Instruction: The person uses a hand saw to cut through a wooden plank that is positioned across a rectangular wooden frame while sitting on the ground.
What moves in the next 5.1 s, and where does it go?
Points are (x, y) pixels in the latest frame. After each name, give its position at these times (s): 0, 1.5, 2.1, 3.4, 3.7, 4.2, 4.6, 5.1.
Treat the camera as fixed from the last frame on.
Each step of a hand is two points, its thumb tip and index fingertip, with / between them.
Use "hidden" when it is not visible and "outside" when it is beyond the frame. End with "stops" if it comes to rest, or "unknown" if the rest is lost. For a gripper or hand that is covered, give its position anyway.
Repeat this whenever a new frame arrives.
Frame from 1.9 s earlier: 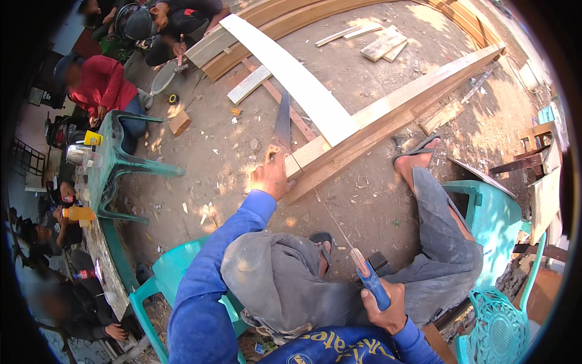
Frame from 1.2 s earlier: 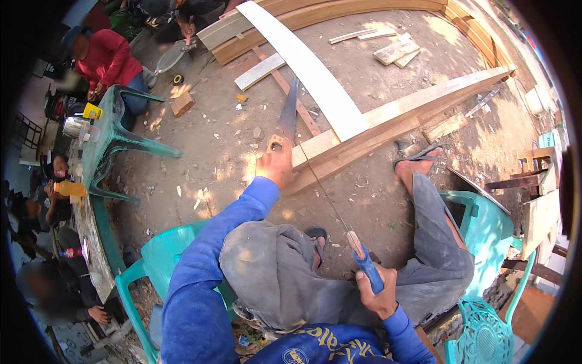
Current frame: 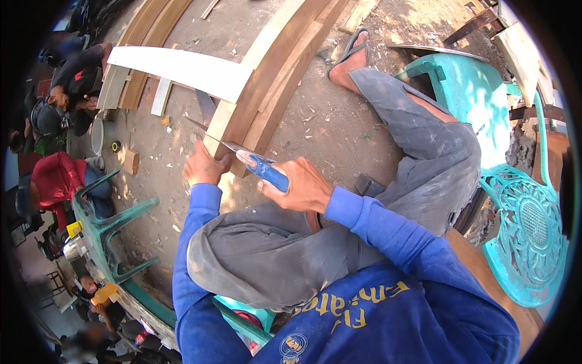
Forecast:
blue-handled pull saw: (233, 148) (235, 155) (246, 144) (295, 191) (225, 148) (304, 185) (250, 147) (256, 151)
left hand: (229, 156)/(203, 147) (233, 156)/(211, 141) (234, 152)/(211, 137) (229, 157)/(206, 142) (228, 153)/(207, 139) (233, 152)/(212, 140) stops
right hand: (268, 190)/(282, 186) (283, 184)/(294, 185) (281, 174)/(292, 174) (334, 228)/(338, 225) (264, 173)/(278, 175) (336, 214)/(349, 217) (286, 175)/(297, 175) (301, 182)/(314, 187)

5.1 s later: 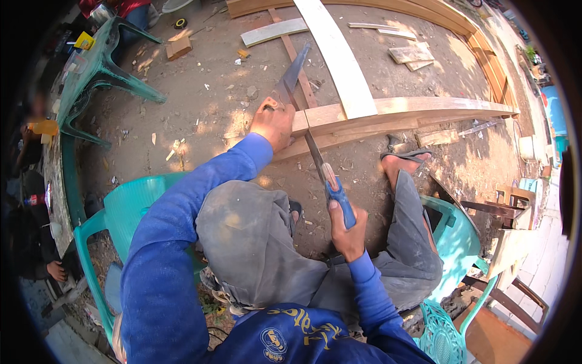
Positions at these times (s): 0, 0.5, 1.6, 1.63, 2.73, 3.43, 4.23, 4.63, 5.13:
blue-handled pull saw: (317, 159) (326, 191) (316, 153) (311, 144) (313, 150) (307, 151) (303, 149) (303, 151) (338, 217)
left hand: (287, 139)/(281, 113) (285, 135)/(277, 108) (291, 136)/(284, 112) (291, 136)/(283, 112) (292, 137)/(283, 109) (287, 134)/(278, 110) (276, 132)/(268, 105) (278, 136)/(268, 110) (288, 144)/(280, 115)
right hand: (331, 211)/(332, 222) (338, 238)/(339, 244) (329, 207)/(330, 217) (324, 198)/(326, 208) (314, 194)/(319, 198) (312, 199)/(316, 200) (308, 201)/(312, 199) (310, 202)/(313, 200) (334, 262)/(337, 255)

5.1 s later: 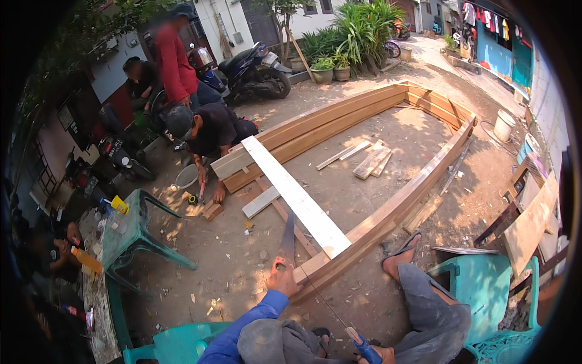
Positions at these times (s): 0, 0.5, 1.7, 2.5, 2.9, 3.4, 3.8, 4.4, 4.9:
blue-handled pull saw: (344, 324) (311, 285) (329, 315) (312, 289) (314, 285) (311, 282) (345, 329) (315, 291) (324, 301)
right hand: (353, 355)/(355, 350) (326, 319)/(327, 317) (349, 347)/(350, 346) (334, 324)/(336, 325) (339, 324)/(340, 324) (334, 317)/(338, 321) (361, 355)/(362, 355) (340, 326)/(343, 328) (348, 332)/(349, 332)

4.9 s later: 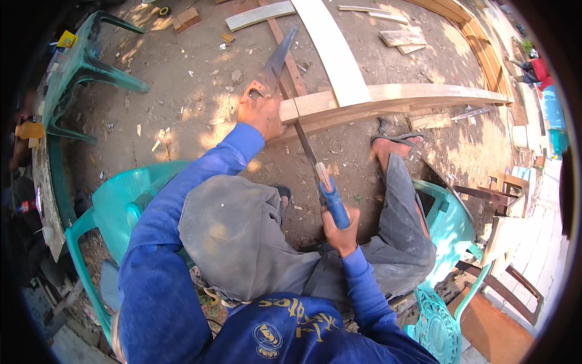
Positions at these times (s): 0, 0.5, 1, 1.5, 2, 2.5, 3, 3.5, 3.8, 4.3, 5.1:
blue-handled pull saw: (312, 159) (309, 151) (298, 136) (331, 216) (304, 142) (308, 144) (308, 156) (301, 143) (299, 148) (295, 129) (296, 130)
left hand: (284, 127)/(278, 101) (280, 125)/(275, 99) (280, 128)/(275, 99) (279, 123)/(268, 96) (283, 126)/(276, 95) (285, 126)/(275, 103) (278, 125)/(269, 87) (284, 127)/(273, 92) (277, 124)/(267, 93) (271, 126)/(263, 99) (271, 126)/(264, 98)
right hand: (327, 213)/(328, 214) (319, 209)/(320, 210) (310, 187)/(311, 189) (341, 262)/(341, 261) (309, 190)/(310, 192) (324, 204)/(324, 206) (319, 213)/(321, 215) (309, 185)/(311, 190) (315, 206)/(316, 208) (302, 184)/(306, 185) (302, 185)/(306, 183)

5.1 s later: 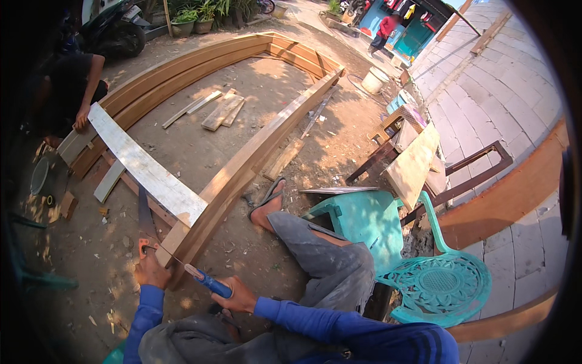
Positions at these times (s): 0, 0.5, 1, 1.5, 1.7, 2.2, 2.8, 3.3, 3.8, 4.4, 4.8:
blue-handled pull saw: (182, 263) (181, 264) (181, 263) (180, 263) (180, 262) (179, 262) (179, 258) (174, 257) (174, 259) (170, 260) (220, 289)
right hand: (216, 297)/(219, 293) (214, 296)/(213, 291) (213, 296)/(213, 290) (213, 296)/(213, 290) (213, 295)/(213, 291) (212, 296)/(211, 290) (210, 293)/(211, 288) (205, 292)/(207, 286) (203, 292)/(207, 288) (199, 289)/(206, 290) (248, 309)/(255, 312)

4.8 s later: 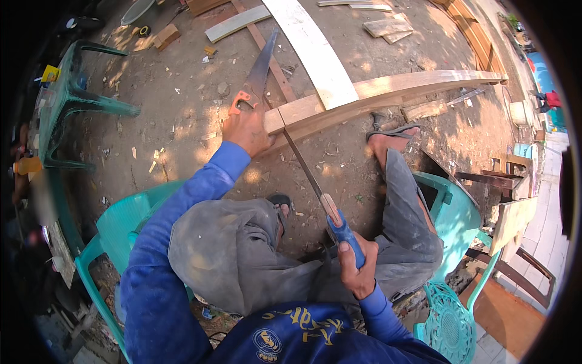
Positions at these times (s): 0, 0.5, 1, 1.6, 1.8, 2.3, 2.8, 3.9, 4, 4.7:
blue-handled pull saw: (316, 189) (301, 155) (303, 151) (314, 185) (304, 152) (324, 207) (283, 147) (293, 137) (293, 137) (284, 138)
left hand: (273, 136)/(263, 113) (274, 133)/(265, 109) (279, 137)/(272, 109) (278, 135)/(270, 108) (277, 134)/(270, 108) (270, 134)/(261, 108) (262, 132)/(254, 102) (272, 129)/(264, 100) stops
right hand: (337, 231)/(337, 237) (329, 214)/(331, 220) (316, 196)/(318, 200) (334, 231)/(336, 235) (315, 197)/(318, 201) (341, 247)/(341, 253) (301, 192)/(300, 180) unknown

